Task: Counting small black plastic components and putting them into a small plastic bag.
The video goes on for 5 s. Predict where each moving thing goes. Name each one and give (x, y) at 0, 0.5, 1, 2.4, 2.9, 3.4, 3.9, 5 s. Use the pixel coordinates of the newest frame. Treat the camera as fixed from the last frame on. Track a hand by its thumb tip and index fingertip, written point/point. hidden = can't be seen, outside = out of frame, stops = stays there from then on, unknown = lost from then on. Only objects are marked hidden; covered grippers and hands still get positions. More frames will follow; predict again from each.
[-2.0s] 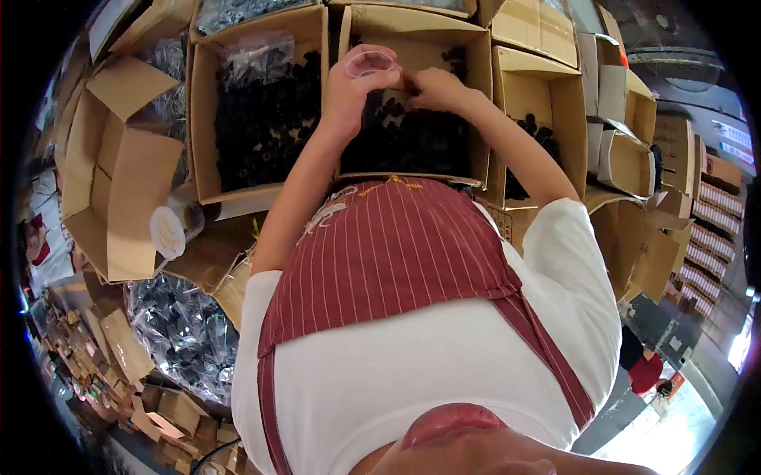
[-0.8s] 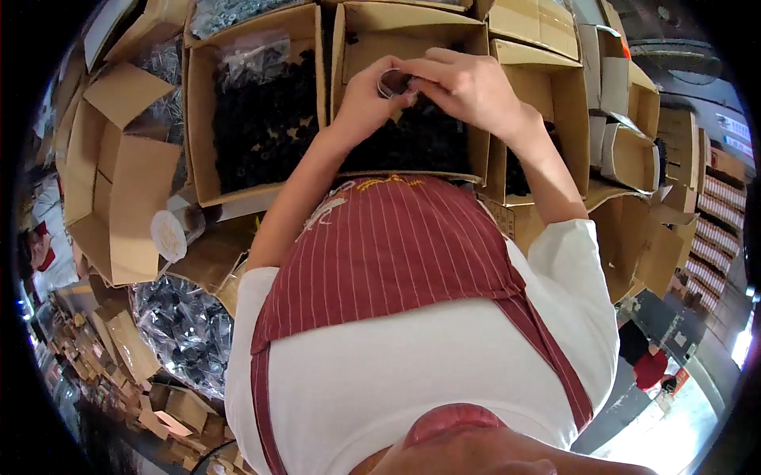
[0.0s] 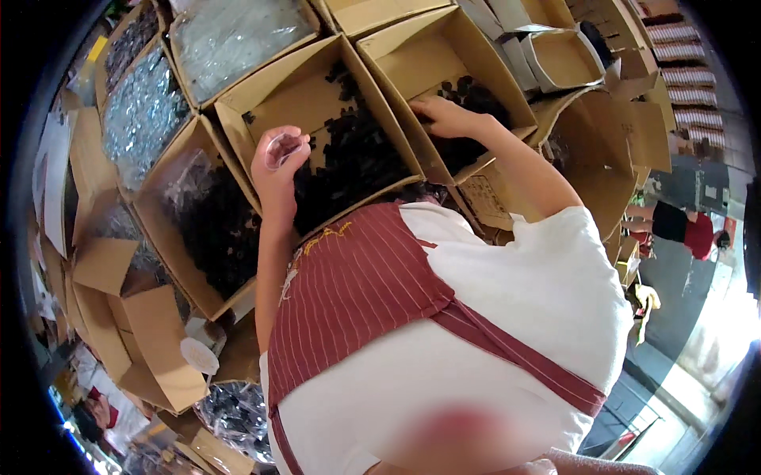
small clear zip bag: (283, 150) (281, 154) (278, 153) (273, 149) (279, 148) (281, 149) (283, 150) (311, 152)
handful of small black plastic components: hidden (448, 82) (465, 70) hidden (431, 63) (400, 70) hidden (328, 129)
left hand: (304, 148)/(295, 134) (301, 148)/(292, 132) (298, 145)/(292, 132) (289, 142)/(282, 129) (295, 142)/(287, 129) (297, 144)/(292, 130) (301, 144)/(295, 130) (331, 153)/(322, 129)
right hand: (415, 124)/(403, 106) (464, 63)/(437, 68) (476, 66)/(465, 50) (433, 84)/(443, 75) (438, 53)/(420, 52) (427, 34)/(386, 45) (407, 76)/(419, 75) (327, 143)/(310, 120)

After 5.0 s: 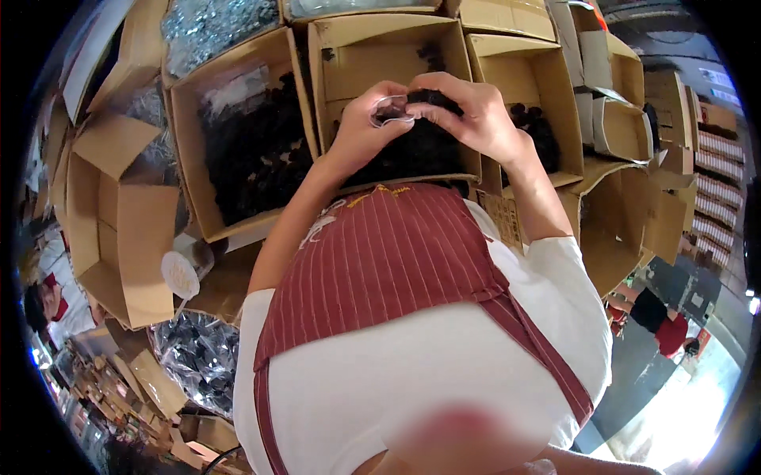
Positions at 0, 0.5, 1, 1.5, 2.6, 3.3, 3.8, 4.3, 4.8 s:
small clear zip bag: (390, 112) (392, 107) (390, 105) (390, 104) (388, 102) (403, 99) (383, 108) (407, 120) (531, 223)
handful of small black plastic components: (430, 99) (431, 107) (432, 101) (434, 115) hidden hidden hidden hidden hidden
left hand: (410, 122)/(409, 96) (413, 118)/(408, 88) (408, 115)/(404, 84) (411, 119)/(406, 89) (411, 113)/(407, 89) (397, 103)/(402, 80) (381, 100)/(381, 100) (380, 97)/(380, 94) (358, 72)/(368, 68)
right hand: (422, 111)/(418, 83) (403, 114)/(391, 78) (426, 79)/(383, 66) (422, 101)/(372, 65) (387, 69)/(360, 22) (427, 94)/(430, 87) (401, 106)/(405, 93) (444, 123)/(452, 117) (538, 211)/(533, 198)

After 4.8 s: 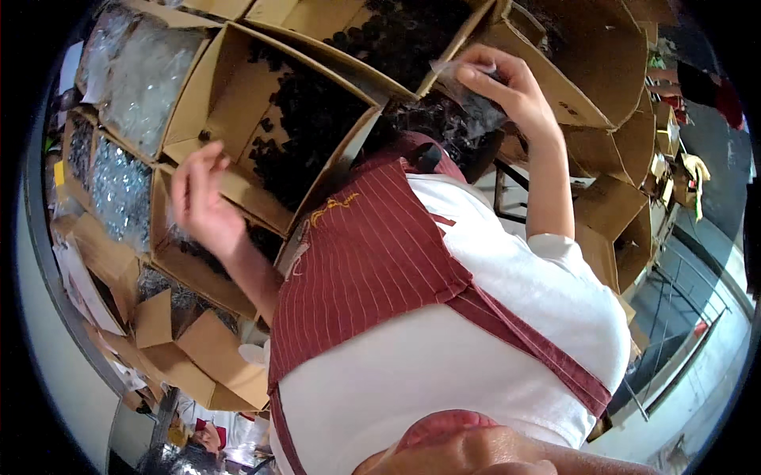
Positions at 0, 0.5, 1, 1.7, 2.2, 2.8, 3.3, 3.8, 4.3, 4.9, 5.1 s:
small clear zip bag: hidden hidden hidden (178, 257) (220, 272) (245, 271) (228, 285) (201, 278) (186, 264) (194, 199) (219, 182)
left hand: (196, 162)/(200, 149) (216, 204)/(214, 195) (257, 245)/(250, 241) (216, 277)/(192, 290) (232, 252)/(235, 274) (251, 253)/(239, 258) (226, 269)/(222, 271) (188, 279)/(182, 269) (156, 274)/(154, 258) (184, 185)/(182, 167) (212, 168)/(211, 151)
right hand: (459, 80)/(451, 68) (341, 43)/(331, 45) (199, 209)/(193, 204) (189, 242)/(179, 257) (222, 243)/(203, 282) (222, 223)/(210, 231) (249, 212)/(241, 208) (227, 234)/(218, 224) (315, 162)/(287, 156) (250, 75)/(241, 103) (246, 77)/(231, 107)

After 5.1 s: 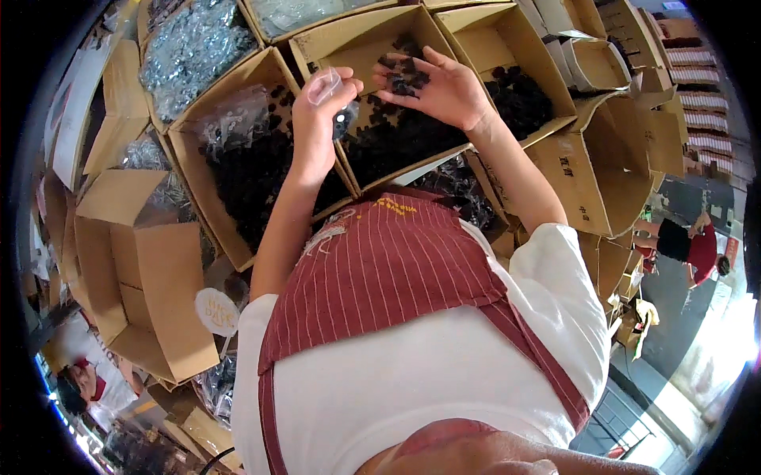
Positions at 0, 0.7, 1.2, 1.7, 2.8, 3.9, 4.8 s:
small clear zip bag: (334, 101) (344, 104) (367, 109) (368, 110) (359, 108) (372, 110) (333, 95)
handful of small black plastic components: (404, 75) (400, 67) (399, 77) (399, 85) (388, 72) (386, 78) hidden
left hand: (348, 83)/(349, 72) (370, 103)/(365, 84) (387, 116)/(384, 92) (385, 117)/(385, 90) (383, 113)/(382, 89) (392, 118)/(391, 94) (361, 94)/(355, 78)
right hand: (430, 49)/(391, 58) (419, 68)/(390, 56) (398, 75)/(382, 76) (381, 96)/(369, 93) (404, 76)/(351, 51) (378, 95)/(333, 73) (384, 77)/(393, 66)

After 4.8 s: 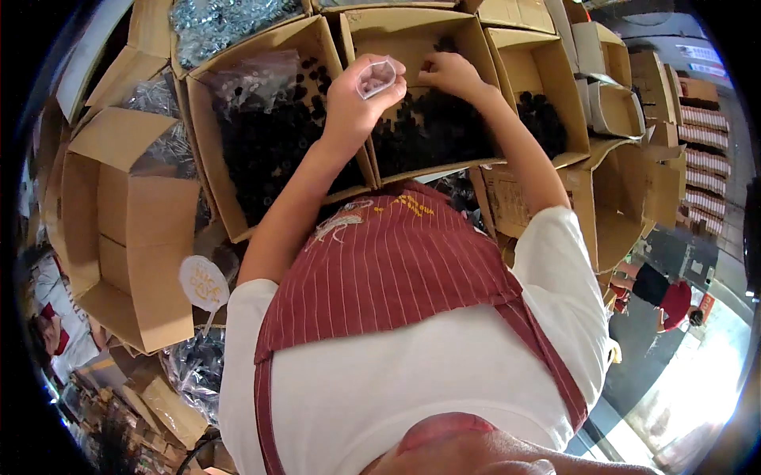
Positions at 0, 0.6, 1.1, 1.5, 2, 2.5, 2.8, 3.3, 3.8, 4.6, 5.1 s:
small clear zip bag: (376, 80) (389, 95) (385, 82) (380, 89) (395, 99) (477, 95) (486, 95) (487, 92) (490, 91) (481, 84) (487, 89)
handful of small black plastic components: hidden hidden hidden hidden (544, 94) (526, 90) (520, 94) (513, 90) (520, 88) hidden hidden
left hand: (405, 87)/(402, 69) (420, 101)/(415, 76) (411, 94)/(411, 75) (408, 95)/(408, 79) (420, 106)/(422, 88) (490, 109)/(497, 101) (496, 109)/(504, 99) (494, 108)/(504, 93) (502, 109)/(510, 95) (490, 96)/(496, 85) (498, 108)/(506, 91)
right hand: (419, 74)/(429, 66) (401, 77)/(374, 61) (497, 92)/(497, 78) (505, 112)/(502, 100) (564, 95)/(545, 82) (543, 91)/(528, 85) (538, 92)/(520, 83) (518, 87)/(506, 82) (523, 74)/(505, 69) (521, 70)/(517, 67) (526, 82)/(511, 62)

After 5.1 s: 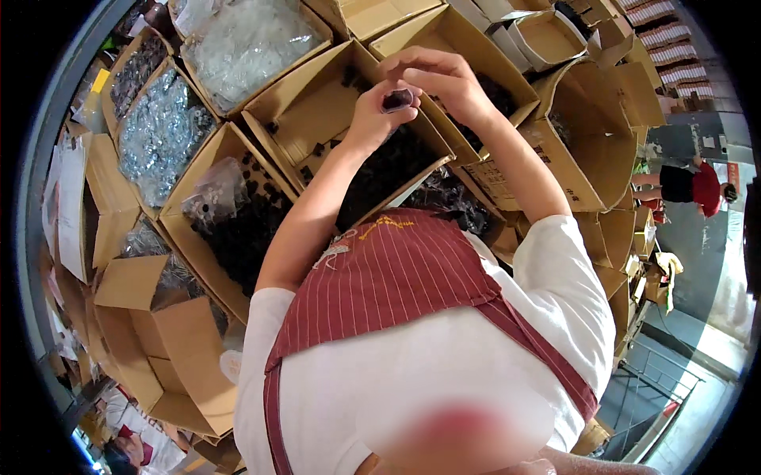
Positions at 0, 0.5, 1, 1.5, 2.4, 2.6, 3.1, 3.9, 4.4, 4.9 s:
small clear zip bag: (397, 101) (420, 106) (421, 115) (416, 141) (488, 188) hidden hidden hidden hidden hidden
small clear zip bag: hidden hidden hidden hidden hidden hidden (217, 179) (285, 234) (244, 267) (236, 268)
left hand: (416, 113)/(416, 92) (420, 102)/(427, 87) (416, 93)/(416, 89) (396, 111)/(396, 112) (216, 187)/(194, 186) (209, 189)/(197, 192) (212, 194)/(214, 181) (290, 236)/(271, 240) (260, 254)/(246, 259) (246, 252)/(236, 256)
right hand: (411, 82)/(390, 71) (439, 94)/(441, 87) (436, 103)/(442, 86) (453, 136)/(458, 126) (497, 171)/(489, 180) (498, 186)/(502, 179) (395, 152)/(383, 117) (313, 222)/(279, 239) (287, 241)/(257, 216) (266, 240)/(260, 233)

